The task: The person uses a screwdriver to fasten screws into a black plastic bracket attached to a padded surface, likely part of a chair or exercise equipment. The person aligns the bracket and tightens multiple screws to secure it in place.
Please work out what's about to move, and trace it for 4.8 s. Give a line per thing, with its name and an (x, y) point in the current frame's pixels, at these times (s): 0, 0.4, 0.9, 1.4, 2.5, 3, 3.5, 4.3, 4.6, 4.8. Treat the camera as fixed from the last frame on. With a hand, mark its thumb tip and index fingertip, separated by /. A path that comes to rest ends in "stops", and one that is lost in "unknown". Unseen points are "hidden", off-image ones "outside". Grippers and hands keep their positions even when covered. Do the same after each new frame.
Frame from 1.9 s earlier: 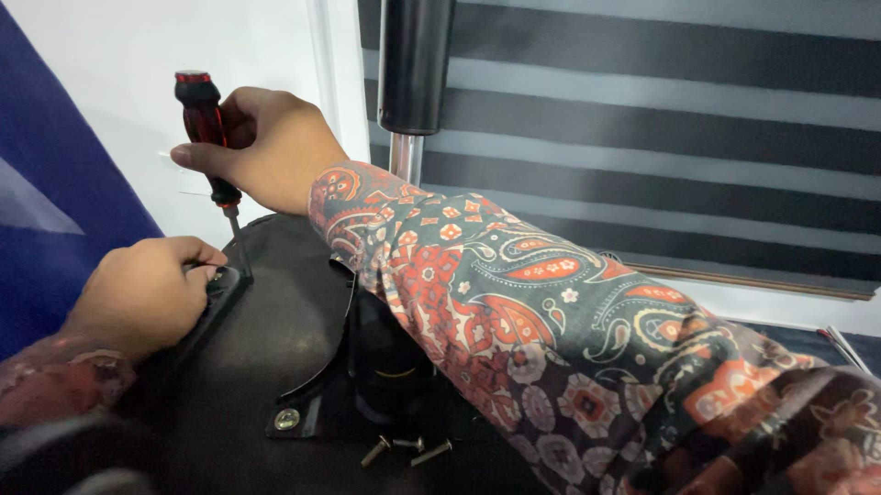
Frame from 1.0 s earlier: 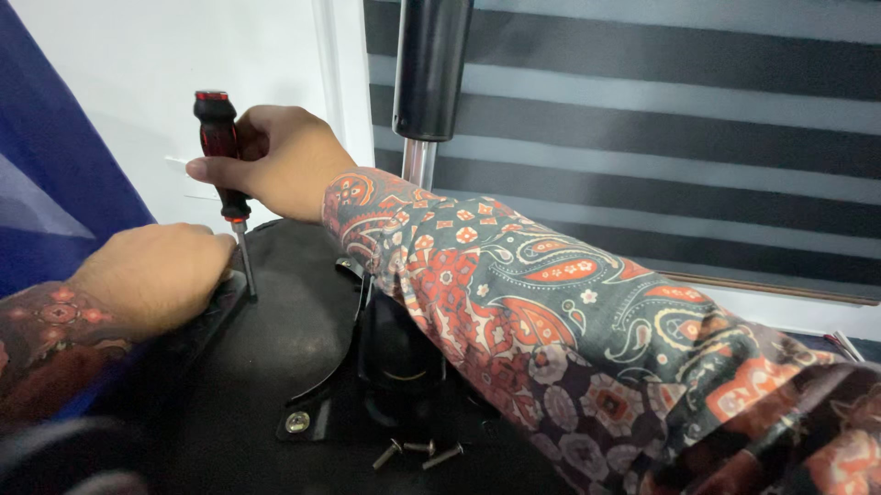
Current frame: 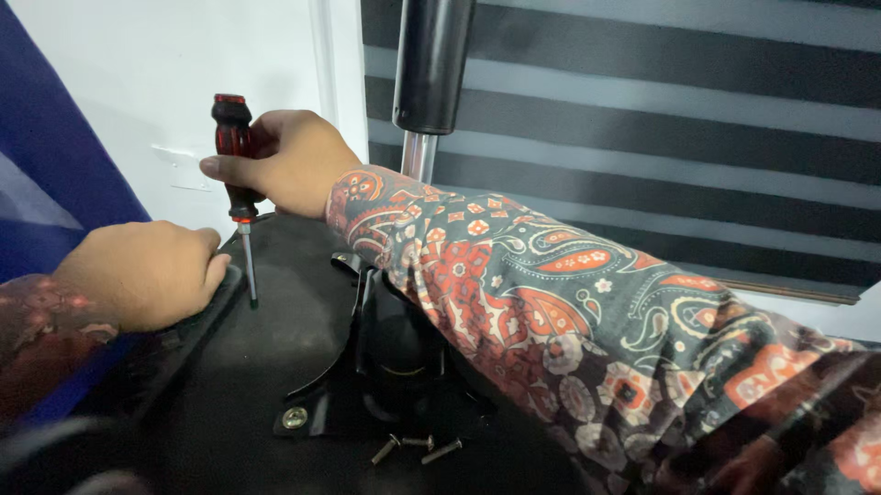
red and black screwdriver: (240, 193) (247, 187) (282, 118) (351, 130) (443, 167) (445, 189) stops
silver screw: (384, 450) (384, 450) (384, 450) (384, 450) (384, 450) (321, 307) (360, 262) (379, 258) stops
silver screw: (417, 441) (417, 441) (417, 441) (417, 441) (417, 441) (417, 441) (417, 441) (350, 303) (362, 302) (366, 302)
silver screw: hidden hidden (309, 239) (312, 265) hidden hidden hidden hidden hidden hidden
left hand: (221, 261)/(192, 267) (214, 257)/(179, 280) (293, 241)/(299, 259) (305, 256)/(311, 271) (286, 232)/(285, 244) (319, 317)/(322, 301) (348, 279)/(349, 258) (337, 305)/(355, 287) (348, 309)/(366, 290) (351, 309)/(369, 289)
right hand: (206, 170)/(242, 165) (209, 158)/(246, 152) (243, 77)/(268, 62) (365, 51)/(368, 59) (495, 141)/(458, 161) (495, 161)/(457, 183) (496, 155)/(456, 178) stops

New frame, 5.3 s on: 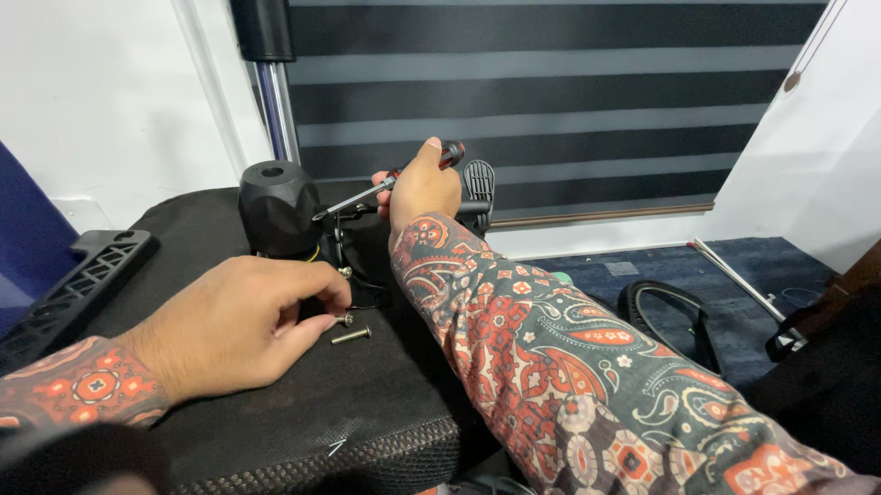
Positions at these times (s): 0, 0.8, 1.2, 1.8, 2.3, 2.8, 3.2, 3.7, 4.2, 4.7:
red and black screwdriver: (394, 179) (393, 179) (390, 189) (393, 190) (391, 196) (385, 206) (385, 202) (394, 199) (390, 199) (385, 198)
silver screw: (341, 319) (351, 278) stops
silver screw: (351, 336) (345, 317) (346, 311) (346, 285) stops
left hand: (332, 330)/(343, 305) (337, 329)/(341, 314) (340, 316)/(332, 302) (332, 298)/(334, 282) (280, 229)/(258, 244) (229, 166)/(250, 203) (182, 212)/(196, 226) (294, 284)/(255, 241) (292, 279)/(256, 236) (293, 268)/(236, 254)
right hand: (439, 139)/(405, 167) (438, 138)/(405, 166) (431, 142)/(401, 171) (425, 139)/(397, 171) (384, 139)/(374, 177) (358, 183)/(368, 202) (352, 196)/(360, 211) (368, 202)/(385, 220) (363, 212)/(390, 210) (364, 209)/(386, 211)

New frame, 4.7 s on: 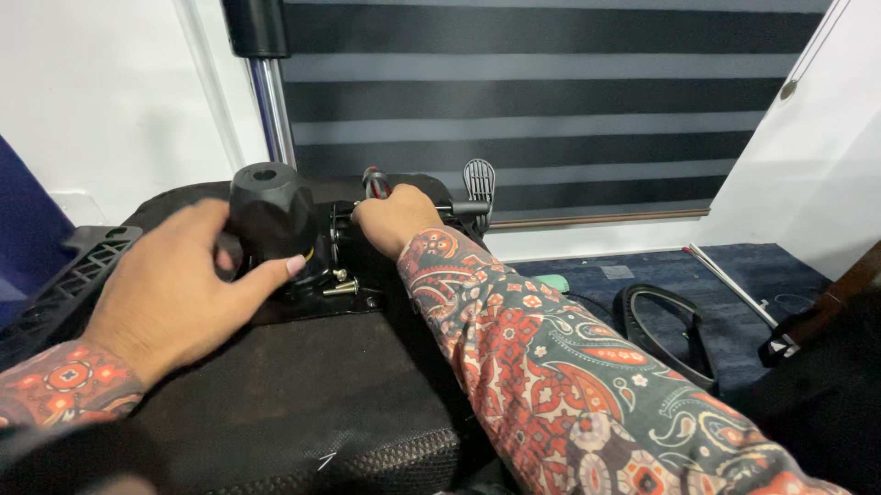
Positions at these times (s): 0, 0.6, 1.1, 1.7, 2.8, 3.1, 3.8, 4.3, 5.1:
red and black screwdriver: (383, 202) (373, 206) (370, 207) (367, 208) (386, 169) (365, 170) (311, 162) (307, 172) (323, 182)
left hand: (289, 273)/(231, 257) (297, 276)/(249, 202) (297, 267)/(249, 206) (303, 264)/(255, 215) (306, 258)/(263, 218) (305, 260)/(263, 214) (275, 269)/(252, 239) (145, 189)/(142, 178) (173, 171)/(176, 176)
right hand: (361, 213)/(383, 215) (366, 223)/(385, 213) (363, 223)/(381, 215) (349, 224)/(374, 216) (362, 139)/(380, 139) (345, 148)/(359, 152) (257, 157)/(300, 161) (243, 195)/(291, 166) (253, 192)/(306, 190)

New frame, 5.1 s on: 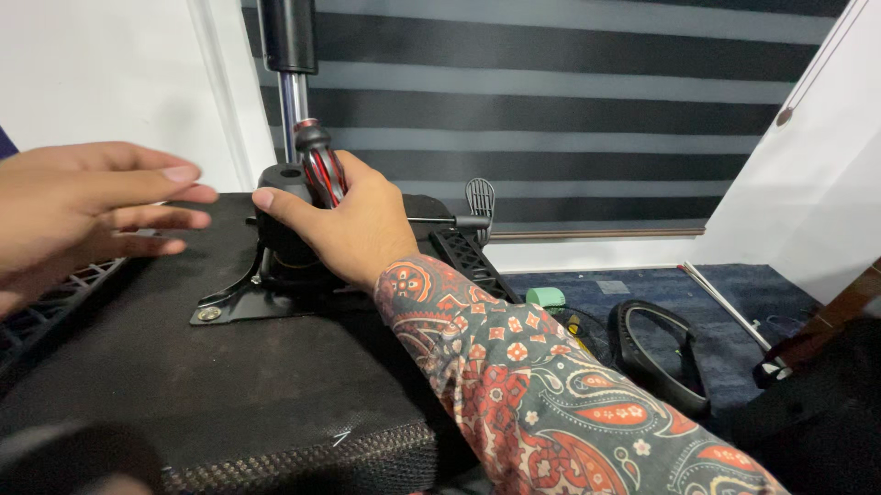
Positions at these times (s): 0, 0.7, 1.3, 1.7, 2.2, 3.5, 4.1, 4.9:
red and black screwdriver: (329, 190) (429, 193) (442, 222) (431, 205) (422, 191) (379, 185) (342, 184) (352, 174)
black office chair with padded seat: (292, 300) (274, 314) (267, 327) (260, 314) (254, 304) (263, 291) (257, 284) (249, 301)
left hand: (178, 174)/(180, 179) (309, 228)/(270, 191) (300, 243)/(241, 204) (278, 225)/(231, 192) (258, 202)/(224, 175) (229, 201)/(192, 175) (208, 199)/(169, 171) (300, 243)/(259, 262)
right hand: (259, 199)/(311, 198) (390, 206)/(401, 201) (413, 240)/(439, 233) (404, 227)/(429, 218) (403, 217)/(425, 201) (392, 206)/(395, 194) (362, 205)/(366, 192) (367, 196)/(375, 189)

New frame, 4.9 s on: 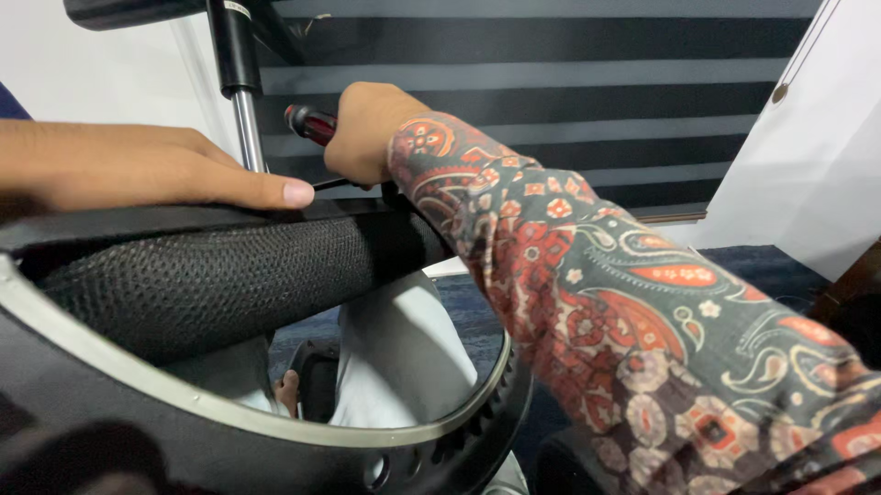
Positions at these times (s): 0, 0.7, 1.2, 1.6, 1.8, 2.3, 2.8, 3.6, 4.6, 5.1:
red and black screwdriver: (339, 136) (350, 145) (407, 126) (380, 110) (363, 101) (360, 94) (337, 104) (298, 93) (351, 179) (355, 163)
black office chair with padded seat: (231, 257) (211, 268) (194, 266) (203, 253) (207, 249) (226, 238) (255, 245) (249, 255) (260, 240) (246, 255)
left hand: (285, 200)/(245, 230) (250, 226)/(230, 259) (228, 223)/(220, 249) (183, 218)/(182, 221) (113, 225)/(149, 224) (86, 218)/(127, 216) (69, 232)/(104, 220) (285, 161)/(274, 168) (230, 148)/(234, 183) (100, 165)/(123, 196)
right hand: (355, 158)/(363, 153) (349, 179)/(357, 174) (353, 131)/(384, 142) (345, 136)/(344, 136) (322, 128)/(327, 133) (310, 116)/(316, 128) (274, 125)/(279, 142) (254, 94)/(279, 135) (344, 221)/(334, 209) (353, 197)/(335, 193)

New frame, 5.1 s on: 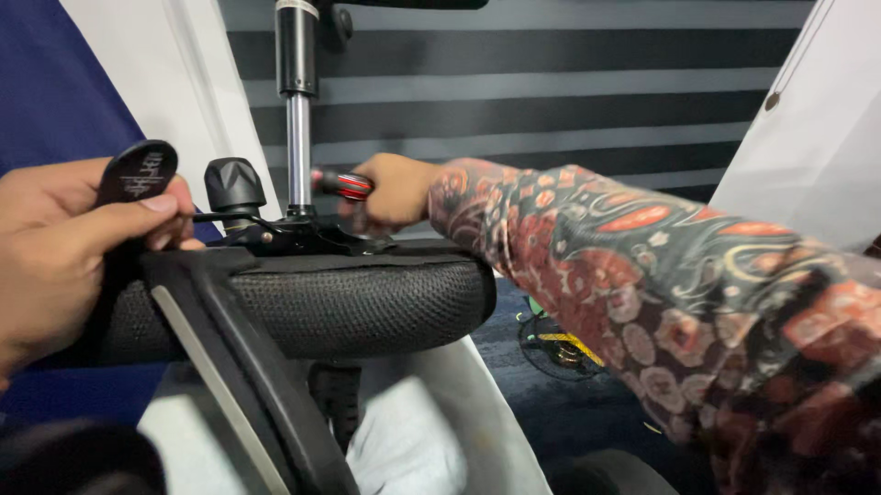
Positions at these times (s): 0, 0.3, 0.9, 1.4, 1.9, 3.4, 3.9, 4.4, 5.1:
red and black screwdriver: (366, 188) (389, 217) (385, 220) (401, 221) (393, 223) (378, 224) (383, 224) stops
black office chair with padded seat: (275, 272) (268, 276) (271, 279) (295, 263) (289, 253) (320, 223) (325, 222) (323, 219) (319, 226)
left hand: (162, 199)/(178, 224) (139, 207)/(167, 222) (123, 195)/(140, 226) (141, 136)/(154, 189) (130, 126)/(110, 189) unknown
right hand: (365, 218)/(349, 216) (376, 249)/(383, 235) (388, 243)/(364, 239) (392, 239)/(389, 237) (390, 232)/(387, 235) (370, 239)/(364, 233) (370, 240)/(364, 231) (372, 230)/(364, 221) (367, 230)/(371, 229)

